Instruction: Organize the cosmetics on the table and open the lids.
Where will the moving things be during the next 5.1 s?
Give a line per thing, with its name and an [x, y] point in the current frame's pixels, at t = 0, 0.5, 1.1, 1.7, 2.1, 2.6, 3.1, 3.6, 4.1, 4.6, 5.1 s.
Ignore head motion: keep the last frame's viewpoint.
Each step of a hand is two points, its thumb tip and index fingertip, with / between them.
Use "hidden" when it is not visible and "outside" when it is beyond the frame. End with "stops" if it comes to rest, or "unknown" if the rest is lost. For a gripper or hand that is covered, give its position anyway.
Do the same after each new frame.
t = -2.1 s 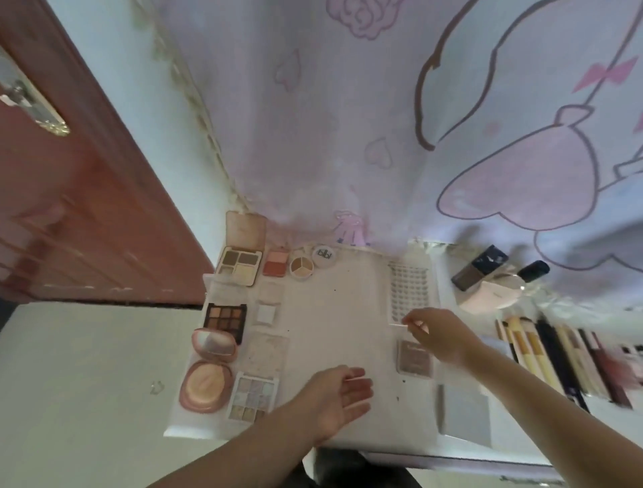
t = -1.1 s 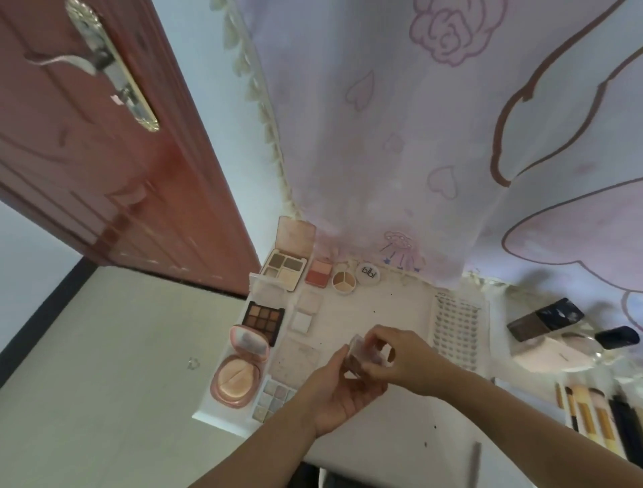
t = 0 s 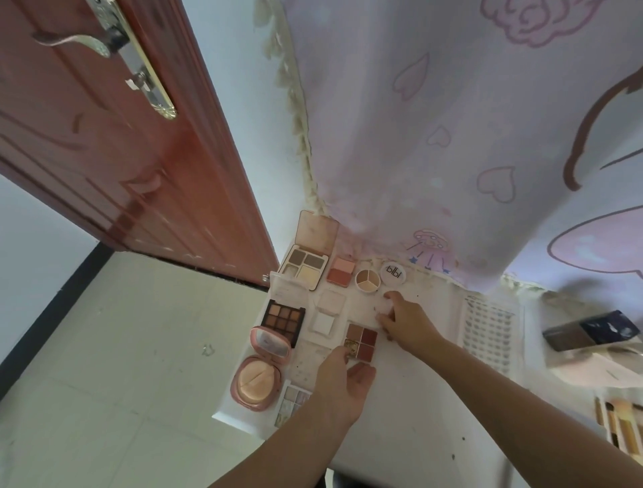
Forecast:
white false eyelash tray: [488, 333] [489, 338] [476, 352] [468, 339] [442, 323] stops
clear plastic eyelash tray lid: [488, 333] [488, 338] [468, 348] [395, 303] [383, 289] [382, 294] stops
rectangular silver powder compact with black interior: [606, 450] [606, 450] [606, 450] [606, 450] [606, 450] [606, 450] [596, 447] [481, 456] [406, 442] [426, 407] [431, 402]
left hand: [356, 354]/[358, 355] [467, 340]/[454, 321] [507, 359]/[441, 314] [397, 314]/[400, 307] [362, 301]/[361, 284] [431, 324]/[439, 304] [522, 421]/[539, 432] [450, 402]/[459, 388] [380, 418]/[392, 423] [400, 400]/[406, 406] [480, 486]/[478, 480]
right hand: [378, 312]/[383, 295] [528, 347]/[523, 332] [486, 333]/[454, 328] [499, 346]/[479, 337] [472, 328]/[467, 319] [517, 355]/[500, 343] [543, 434]/[543, 422] [440, 424]/[445, 395] [422, 370]/[420, 384] [431, 355]/[421, 352] outside/[520, 477]

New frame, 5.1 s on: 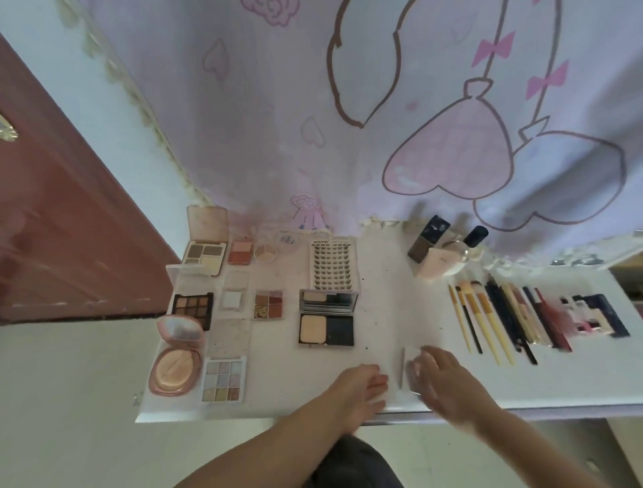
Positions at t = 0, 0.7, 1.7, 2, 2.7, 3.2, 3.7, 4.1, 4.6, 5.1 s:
square silver contour compact: [418, 370] [296, 382] [286, 364] [285, 380] [280, 386] [285, 369] stops
peach cosmetic tube: [439, 264] [439, 264] [439, 264] [439, 264] [439, 264] [435, 265] [431, 266] [412, 267] [393, 294] [374, 251]
peach tube cap: hidden hidden hidden hidden hidden hidden hidden hidden [429, 251] [394, 270]
left hand: [381, 374]/[383, 374] [275, 372]/[307, 380] [267, 342]/[298, 345] [266, 367]/[307, 379] [263, 406]/[281, 409] [373, 331]/[382, 331] [428, 283]/[421, 276] [420, 272]/[416, 277] [405, 263]/[410, 281] [370, 250]/[369, 247]
right hand: [410, 383]/[407, 357] [285, 414]/[281, 379] [262, 381]/[268, 350] [280, 320]/[279, 327] [268, 333]/[268, 338] [391, 256]/[382, 262] [439, 255]/[439, 262] [445, 233]/[440, 256] [420, 242]/[409, 244] [390, 267]/[390, 262]

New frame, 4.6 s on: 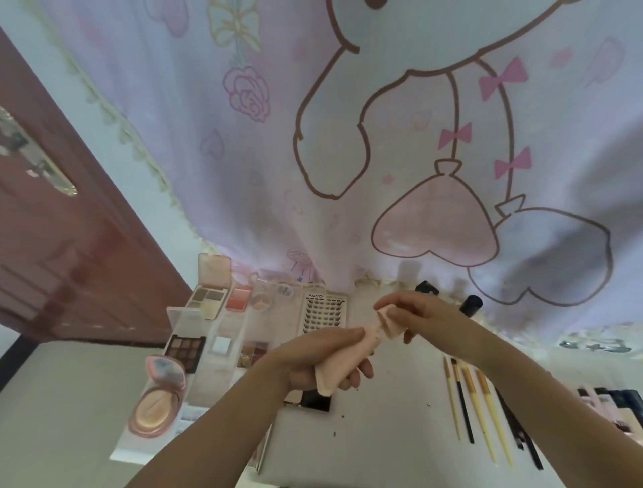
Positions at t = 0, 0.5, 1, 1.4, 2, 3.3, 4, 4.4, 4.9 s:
peach cosmetic tube: [345, 362] [356, 310] [361, 297] stops
peach tube cap: [391, 321] [381, 333] [376, 309] hidden hidden hidden [382, 299] stops
brown glass foundation bottle: [422, 291] [422, 291] [422, 291] [418, 295] [411, 304] [401, 280] stops
square black bottle cap: [428, 288] [428, 288] [428, 288] [426, 287] [435, 302] [416, 292] stops
small white oval bottle: [445, 320] [445, 320] [445, 320] [445, 320] [445, 320] [445, 320] [425, 324] [405, 330] [401, 329]
small shiny white bottle cap: hidden [447, 321] [447, 321] [447, 321] [447, 321] [447, 321] [436, 325] [427, 327] [428, 319]
left hand: [365, 330]/[371, 349] [355, 309]/[356, 305] [357, 296]/[355, 297] [394, 314]/[394, 296] [421, 315]/[416, 300] [405, 286]/[391, 281] [432, 334]/[419, 295] [416, 335]/[412, 326] [413, 316]/[415, 321]
right hand: [385, 310]/[373, 311] [376, 328]/[380, 323] [378, 309]/[388, 295] [420, 273]/[418, 269] [421, 298]/[442, 313] [420, 285]/[422, 283] [428, 302]/[436, 320] [418, 312]/[423, 330] [424, 308]/[429, 326]

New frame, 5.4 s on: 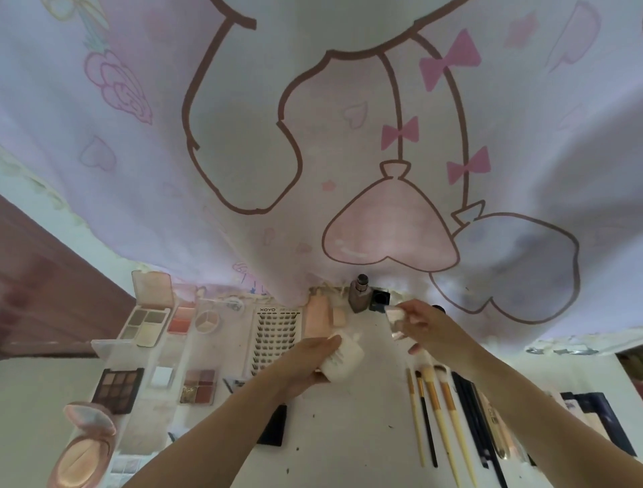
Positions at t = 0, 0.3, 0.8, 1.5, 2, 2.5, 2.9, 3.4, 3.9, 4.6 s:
small white oval bottle: [341, 359] [354, 337] [357, 320] [347, 319] stops
small shiny white bottle cap: [396, 320] [381, 337] [378, 332] [371, 325] stops
beige foundation bottle: hidden [422, 327] [422, 327] [422, 327] [416, 337] [381, 335] [359, 327] [357, 327] [351, 331] [346, 331]
round black cap with applicator wand: [438, 310] [438, 310] [438, 310] [438, 310] [429, 315] [411, 315] [399, 313] [416, 302] [448, 286] [456, 282]
left hand: [340, 338]/[346, 344] [354, 329]/[348, 329] [353, 325]/[348, 314] [396, 352]/[395, 333] [429, 344]/[411, 316] [396, 355]/[395, 333] [387, 346]/[370, 314] [384, 349]/[370, 322] [379, 351]/[372, 314] [373, 351]/[365, 313]
right hand: [394, 322]/[390, 312] [381, 333]/[385, 330] [382, 330]/[381, 321] [435, 300]/[432, 297] [415, 301]/[437, 319] [403, 311]/[392, 313] [386, 295]/[379, 295] [417, 304]/[397, 297] [446, 285]/[426, 282] [451, 279]/[433, 275]

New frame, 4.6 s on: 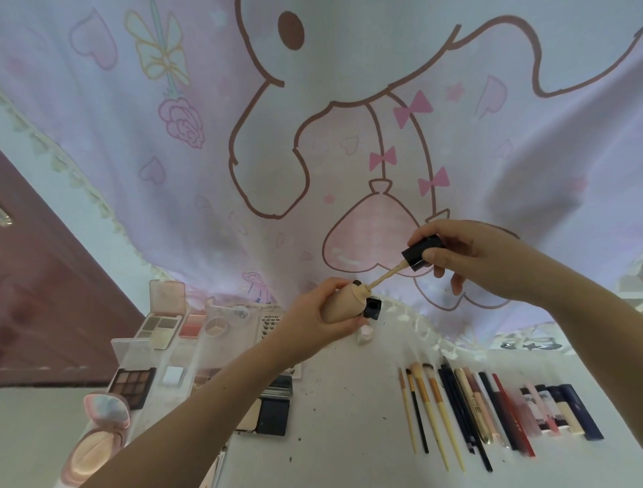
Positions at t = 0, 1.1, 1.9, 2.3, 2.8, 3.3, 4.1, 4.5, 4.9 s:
beige foundation bottle: [345, 303] [372, 350] [382, 333] stops
round black cap with applicator wand: [423, 253] [406, 343] [393, 324] stops
thin wooden makeup brush: [407, 410] [407, 410] [407, 410] [394, 381] [306, 420] [296, 419] stops
thin black and gold makeup brush: [417, 411] [417, 411] [417, 411] [418, 408] [329, 418] [320, 402] stops
yellow makeup brush with tan bristles: [430, 415] [430, 415] [430, 415] [430, 415] [430, 415] [430, 415] [349, 417] [311, 426] [325, 408]
yellow makeup brush with dark bristles: [444, 415] [444, 415] [444, 415] [444, 415] [444, 415] [444, 415] [379, 409] [333, 419] [347, 409]
left hand: [366, 319]/[359, 288] [380, 353]/[378, 342] [385, 368]/[382, 364] [396, 383]/[384, 378] [294, 414]/[301, 399] [378, 394]/[368, 393] [356, 391]/[346, 381] [321, 393]/[318, 378] [419, 402]/[406, 405]
right hand: [421, 254]/[407, 248] [403, 347]/[401, 336] [417, 361]/[410, 363] [417, 395]/[417, 393] [329, 404]/[335, 412] [401, 380]/[406, 387] [369, 391]/[377, 396] [331, 394]/[342, 401] [432, 389]/[431, 391]

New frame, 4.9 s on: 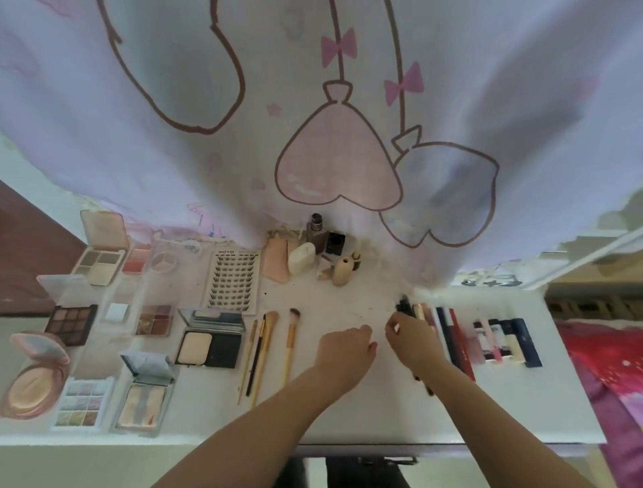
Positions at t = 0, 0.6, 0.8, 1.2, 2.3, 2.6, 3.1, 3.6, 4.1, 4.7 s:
black makeup pencil: [407, 334] [405, 326] [396, 333] [354, 339] [288, 335] [282, 351] stops
black pencil cap: hidden [407, 310] [406, 320] [373, 330] [301, 346] [288, 345] stops
black makeup pencil: [418, 347] [418, 347] [418, 347] [418, 347] [418, 347] [418, 347] [407, 322] [362, 333] [318, 336] [299, 335]
black pencil cap: hidden hidden hidden hidden hidden hidden hidden [381, 323] [337, 331] [309, 339]
left hand: [374, 337]/[362, 339] [398, 330]/[391, 333] [394, 331]/[385, 335] [350, 336]/[346, 342] [289, 326]/[281, 304] [379, 335]/[370, 335] [406, 322]/[394, 324] [358, 335]/[347, 341] [320, 344]/[316, 354] [294, 334]/[290, 337]
right hand: [389, 324]/[389, 325] [404, 306]/[413, 319] [389, 305]/[395, 321] [358, 313]/[368, 329] [301, 327]/[310, 344] [396, 300]/[402, 313] [401, 304]/[414, 315] [367, 309]/[365, 324] [347, 329]/[340, 327] [307, 328]/[320, 339]

